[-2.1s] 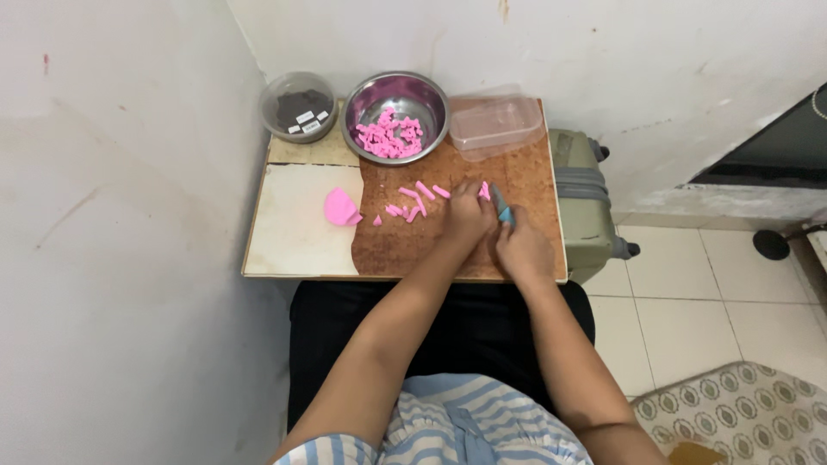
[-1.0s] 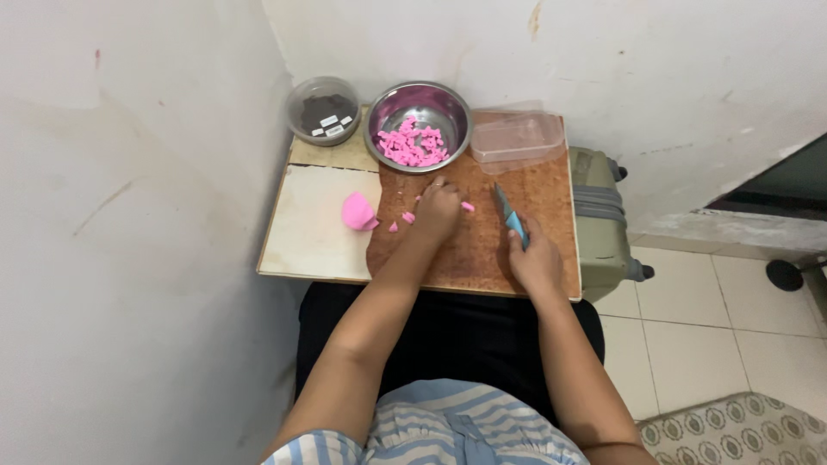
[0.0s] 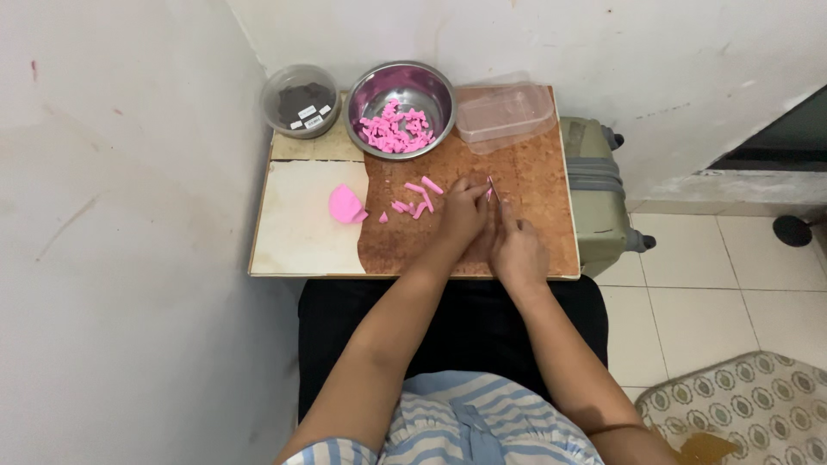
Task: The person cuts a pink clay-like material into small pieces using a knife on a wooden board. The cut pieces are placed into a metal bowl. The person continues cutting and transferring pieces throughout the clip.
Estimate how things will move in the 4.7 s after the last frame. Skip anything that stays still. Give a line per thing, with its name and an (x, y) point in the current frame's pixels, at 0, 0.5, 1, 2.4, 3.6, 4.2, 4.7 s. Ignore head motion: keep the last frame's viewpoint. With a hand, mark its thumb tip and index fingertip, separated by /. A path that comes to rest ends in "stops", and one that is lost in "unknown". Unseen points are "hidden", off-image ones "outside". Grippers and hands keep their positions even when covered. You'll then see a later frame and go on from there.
blue-handled knife: (499, 207) (493, 195) (499, 208) (497, 209) (494, 208) (497, 216) (519, 205)
left hand: (485, 195)/(490, 185) (486, 194)/(489, 184) (484, 194)/(486, 186) (485, 195)/(481, 192) (483, 202)/(481, 197) (482, 201)/(478, 199) (471, 182)/(472, 179)
right hand: (499, 227)/(503, 200) (493, 207)/(497, 189) (505, 229)/(504, 205) (503, 231)/(503, 206) (491, 220)/(495, 197) (502, 233)/(499, 211) (523, 220)/(527, 200)

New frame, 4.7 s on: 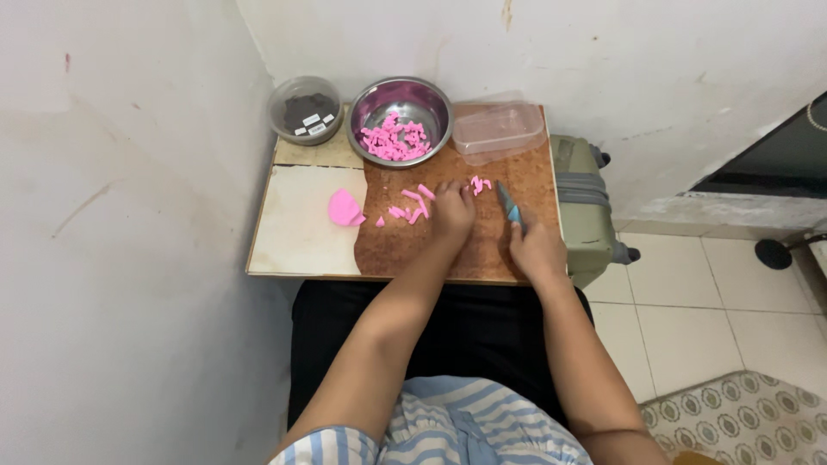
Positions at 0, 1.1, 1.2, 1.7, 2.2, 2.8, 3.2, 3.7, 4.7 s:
blue-handled knife: (512, 211) (475, 200) (477, 202) (508, 207) (507, 215) (502, 216) (498, 209) (503, 220) (502, 221)
pink clay strip: (426, 191) (426, 191) (426, 191) (474, 195) (493, 197) (489, 202) stops
left hand: (466, 189)/(467, 187) (424, 171)/(425, 162) (426, 193)/(429, 189) (479, 193)/(471, 191) (492, 197)/(490, 194) (488, 200)/(488, 192) (489, 204)/(487, 199) stops
right hand: (515, 225)/(520, 206) (478, 215)/(482, 193) (480, 217)/(484, 194) (510, 221)/(515, 199) (507, 232)/(513, 211) (505, 234)/(507, 209) (499, 220)/(502, 205) (508, 239)/(509, 215) (510, 239)/(505, 216)

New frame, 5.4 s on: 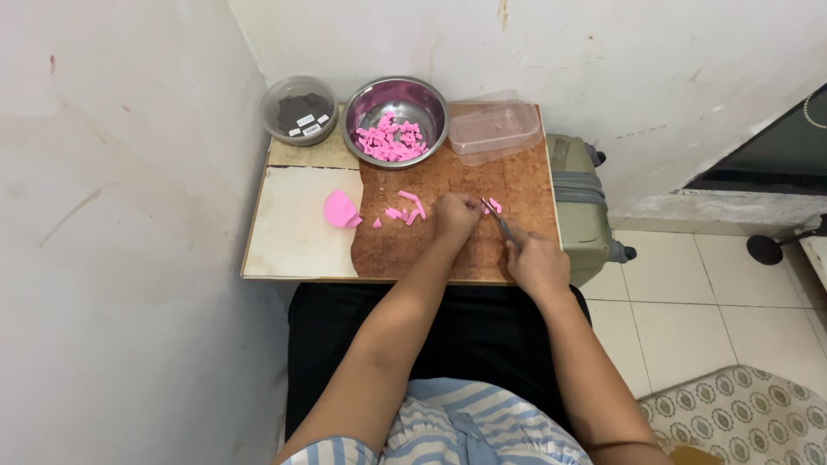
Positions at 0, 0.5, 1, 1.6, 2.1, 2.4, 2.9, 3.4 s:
blue-handled knife: (501, 223) (503, 226) (497, 218) (530, 225) (538, 226) (508, 226) (462, 207) (474, 221)
pink clay strip: (486, 207) (486, 207) (488, 203) (509, 204) (510, 204) (490, 201) hidden hidden
left hand: (483, 207)/(478, 206) (483, 206)/(477, 206) (483, 209)/(479, 208) (480, 206)/(481, 205) (490, 211)/(486, 204) (490, 204)/(486, 196) (403, 158)/(393, 141) (402, 206)/(406, 197)
right hand: (509, 245)/(506, 219) (507, 246)/(507, 221) (502, 237)/(499, 213) (534, 239)/(539, 220) (541, 239)/(546, 225) (509, 236)/(514, 219) (465, 221)/(468, 198) (478, 234)/(483, 216)

